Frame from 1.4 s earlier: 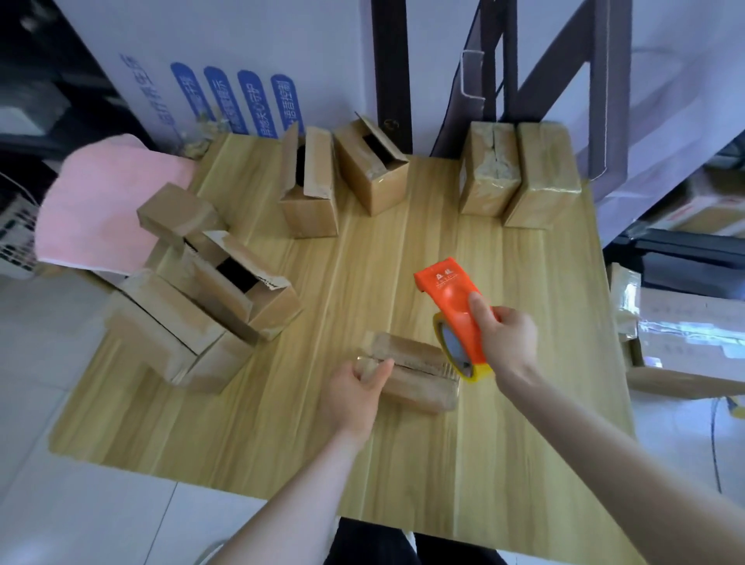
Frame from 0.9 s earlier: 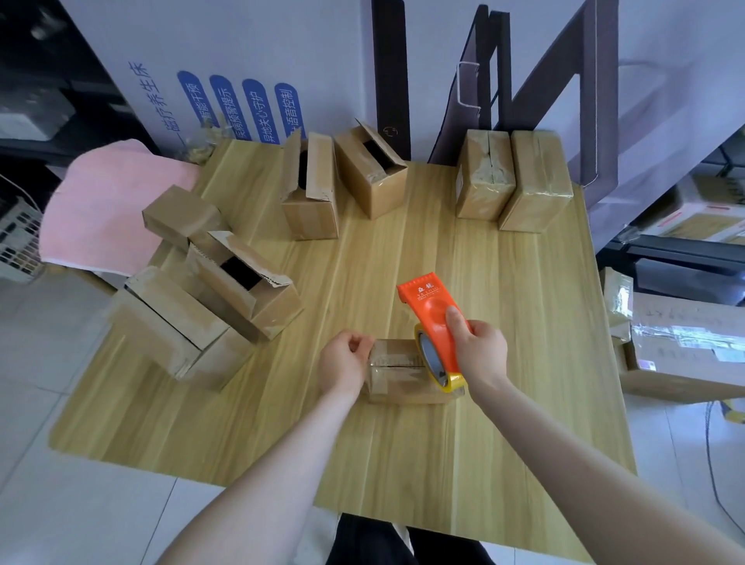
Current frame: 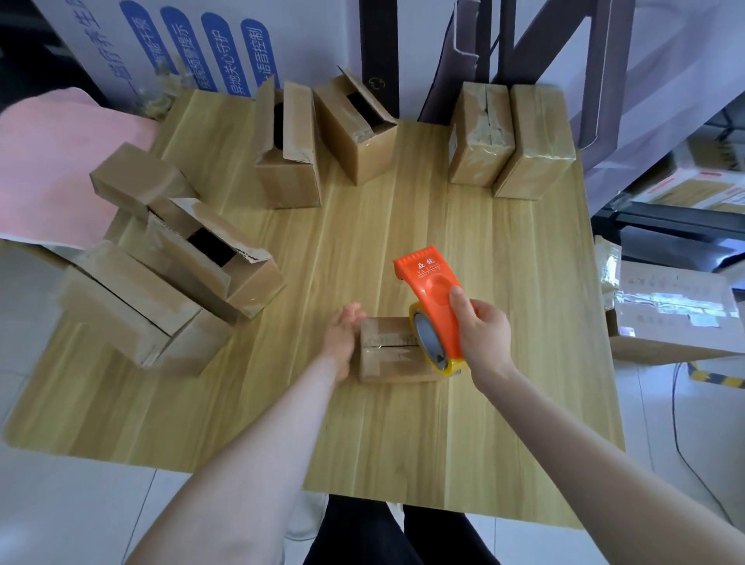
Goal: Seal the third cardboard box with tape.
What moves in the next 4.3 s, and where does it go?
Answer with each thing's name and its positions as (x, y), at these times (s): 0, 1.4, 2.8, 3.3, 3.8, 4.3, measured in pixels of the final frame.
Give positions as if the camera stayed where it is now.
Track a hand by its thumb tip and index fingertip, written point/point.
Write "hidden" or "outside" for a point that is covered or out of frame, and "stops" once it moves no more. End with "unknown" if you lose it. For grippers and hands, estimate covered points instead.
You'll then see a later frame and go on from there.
orange tape dispenser: (434, 308) (471, 293) (518, 319) (457, 325) (450, 319) (460, 314)
left hand: (351, 306)/(365, 310) (414, 240)/(429, 242) (333, 300)/(333, 281) (354, 324)/(350, 300) (382, 308)/(374, 303) (386, 307)/(383, 308)
right hand: (454, 286)/(455, 324) (491, 283)/(488, 299) (519, 303)/(539, 319) (461, 314)/(483, 327) (449, 306)/(467, 318) (456, 309)/(456, 321)

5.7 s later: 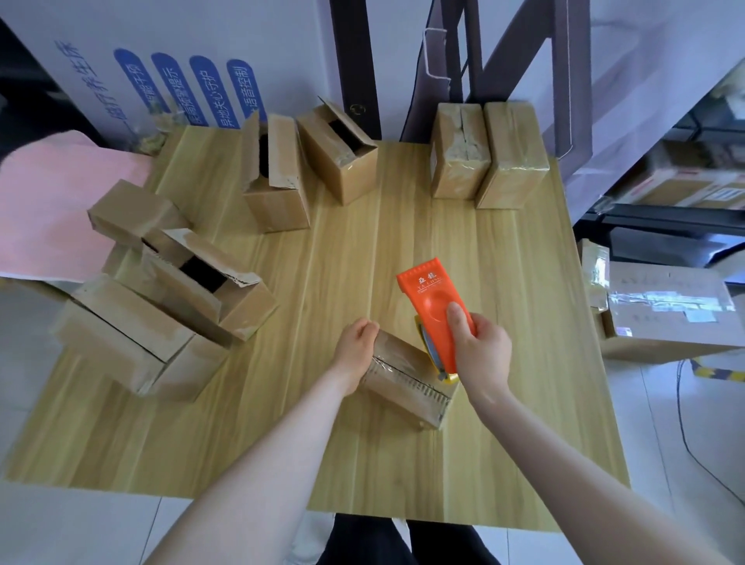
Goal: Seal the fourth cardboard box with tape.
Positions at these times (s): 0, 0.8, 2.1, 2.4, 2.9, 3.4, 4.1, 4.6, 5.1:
orange tape dispenser: (436, 316) (430, 316) (525, 300) (501, 272) (496, 184) (482, 170) (486, 178) (474, 214) (469, 309)
small cardboard box: (407, 377) (407, 382) (431, 323) (394, 257) (416, 166) (416, 153) stops
medium cardboard box: (339, 151) (339, 151) (339, 151) (339, 151) (339, 151) (339, 151) (336, 156) (369, 223) (403, 356)
left hand: (373, 326)/(374, 342) (366, 321)/(387, 350) (426, 314)/(406, 303) (417, 279)/(397, 237) (432, 192)/(420, 149) (435, 176)/(423, 133) (366, 157)/(337, 132) (390, 243)/(378, 205) (372, 374)/(422, 353)
right hand: (455, 303)/(453, 341) (452, 307)/(451, 346) (552, 297)/(531, 332) (524, 265)/(505, 294) (510, 178)/(497, 198) (494, 165)/(485, 181) (502, 173)/(491, 193) (492, 207)/(479, 233) (493, 298)/(479, 321)

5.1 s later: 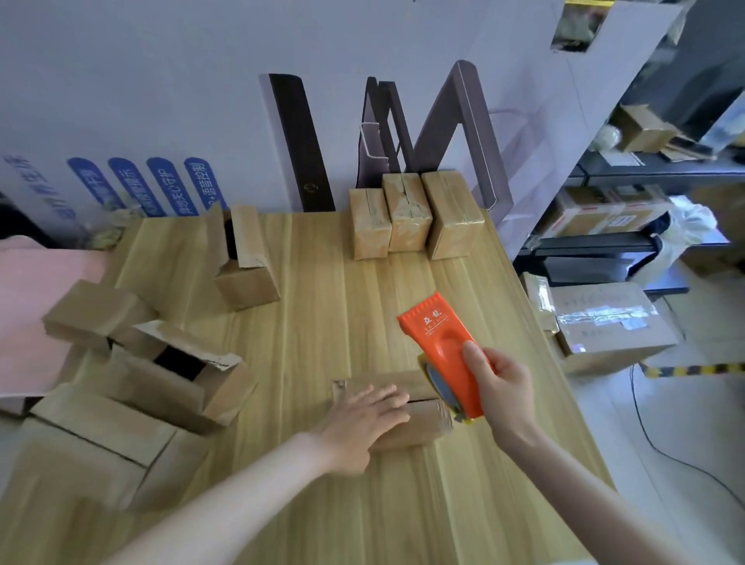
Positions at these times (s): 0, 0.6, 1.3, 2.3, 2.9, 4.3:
orange tape dispenser: (445, 355) (448, 364) (452, 361) (540, 391) (525, 408) (471, 410)
left hand: (365, 435)/(409, 404) (396, 319)/(410, 321) (395, 327)/(403, 320) (266, 362)/(265, 360) (304, 392)/(300, 396) (350, 378)/(345, 388)
right hand: (463, 342)/(455, 364) (468, 353)/(465, 371) (467, 344)/(470, 366) (540, 375)/(557, 393) (518, 395)/(542, 405) (461, 395)/(470, 408)

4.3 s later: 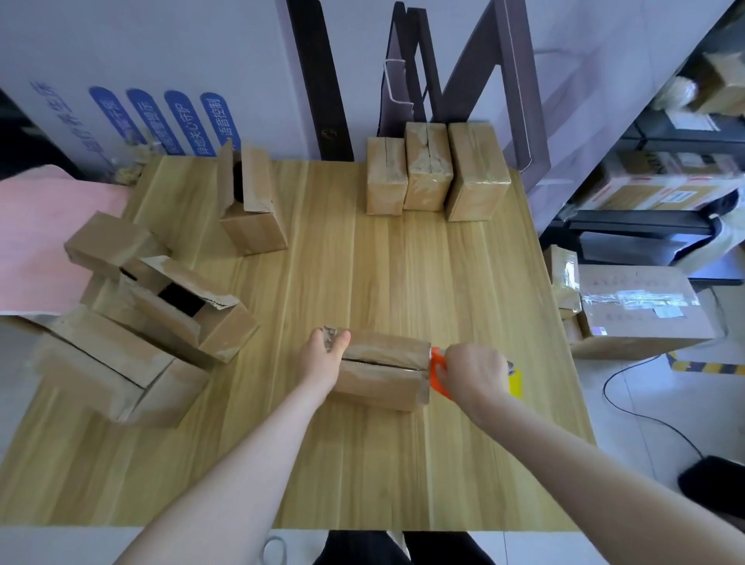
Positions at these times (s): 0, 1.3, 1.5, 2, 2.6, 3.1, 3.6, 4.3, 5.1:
orange tape dispenser: (460, 375) (451, 332) (452, 332) (447, 340) (539, 346) (509, 345) (456, 345) (439, 336) (449, 323)
left hand: (344, 331)/(339, 340) (377, 280)/(400, 285) (389, 281)/(411, 291) (393, 296)/(393, 298) (292, 281)/(297, 277) (329, 296)/(329, 297) (350, 324)/(348, 323) (378, 329)/(361, 317) (380, 325)/(371, 322)
right hand: (452, 360)/(459, 373) (470, 326)/(471, 332) (470, 326)/(469, 335) (465, 333)/(466, 339) (551, 340)/(554, 343) (508, 329)/(531, 349) (458, 336)/(481, 347) (442, 325)/(454, 342) (439, 311)/(436, 318)

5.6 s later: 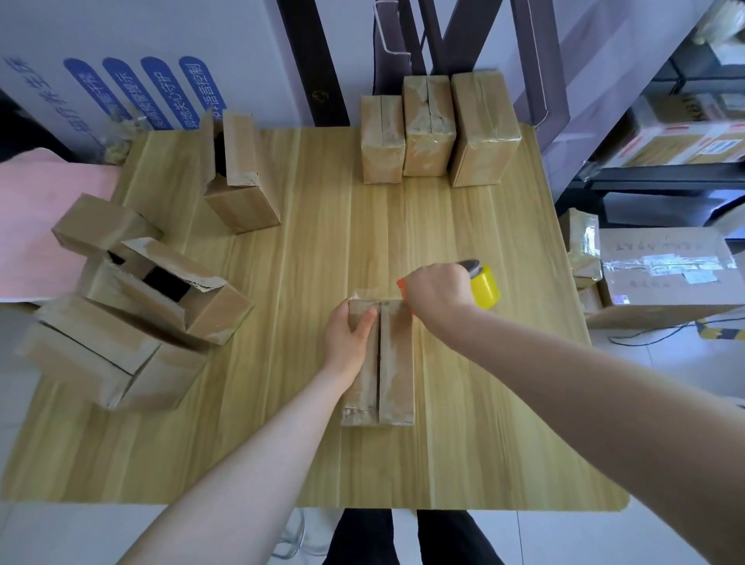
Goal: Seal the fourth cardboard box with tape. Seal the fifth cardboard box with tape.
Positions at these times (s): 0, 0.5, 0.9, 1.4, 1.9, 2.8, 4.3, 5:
orange tape dispenser: (456, 287) (455, 307) (454, 277) (440, 306) (442, 306) (442, 302) (440, 248) (493, 287)
medium cardboard box: (380, 362) (383, 367) (416, 366) (413, 371) (408, 367) (415, 358) (376, 352) (376, 352)
left hand: (375, 302)/(371, 304) (380, 309)/(369, 303) (374, 335)/(364, 350) (353, 308)/(347, 316) (387, 294)/(386, 311) (383, 315)/(380, 316) (338, 212)/(341, 207) (315, 267)/(311, 275)
right hand: (437, 291)/(429, 294) (441, 295)/(456, 307) (474, 250)/(482, 298) (468, 283)/(474, 328) (471, 285)/(473, 330) (469, 278)/(460, 317) (454, 228)/(467, 258) (490, 267)/(522, 285)

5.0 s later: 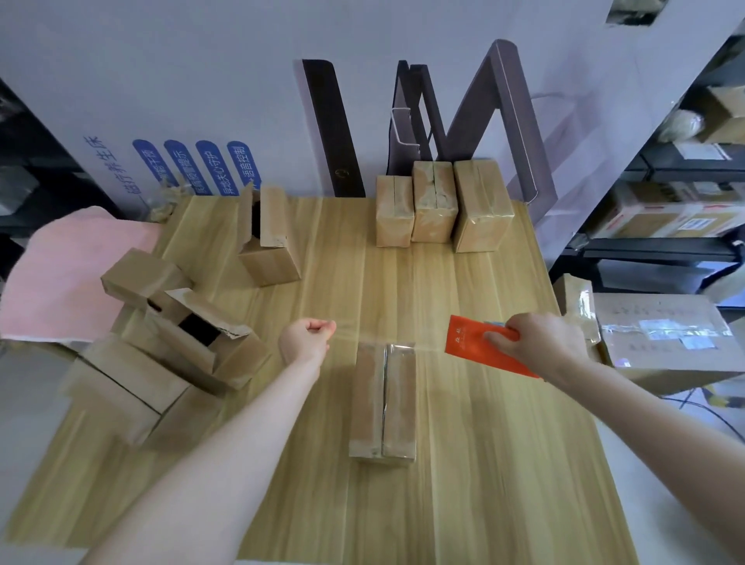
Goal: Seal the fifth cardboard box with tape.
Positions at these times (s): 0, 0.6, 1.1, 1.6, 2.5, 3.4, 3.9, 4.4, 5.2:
orange tape dispenser: (491, 345) (444, 355) (442, 346) (435, 357) (421, 350) (422, 354) (425, 352) (419, 324) (432, 256)
medium cardboard box: (384, 401) (384, 401) (385, 404) (390, 401) (411, 403) (403, 398) (399, 398) (336, 309) (349, 209)
left hand: (333, 320)/(329, 327) (347, 358)/(338, 365) (371, 355)/(363, 349) (368, 359)/(359, 362) (393, 371)/(390, 342) (392, 378)/(385, 344) (374, 355)/(371, 353) (340, 343)/(308, 355) (364, 242)/(361, 204)
right hand: (488, 327)/(517, 344) (443, 342)/(463, 356) (440, 344)/(434, 351) (442, 333)/(460, 362) (452, 340)/(454, 379) (454, 349)/(455, 387) (458, 345)/(457, 384) (455, 318)/(448, 359) (456, 245)/(444, 275)

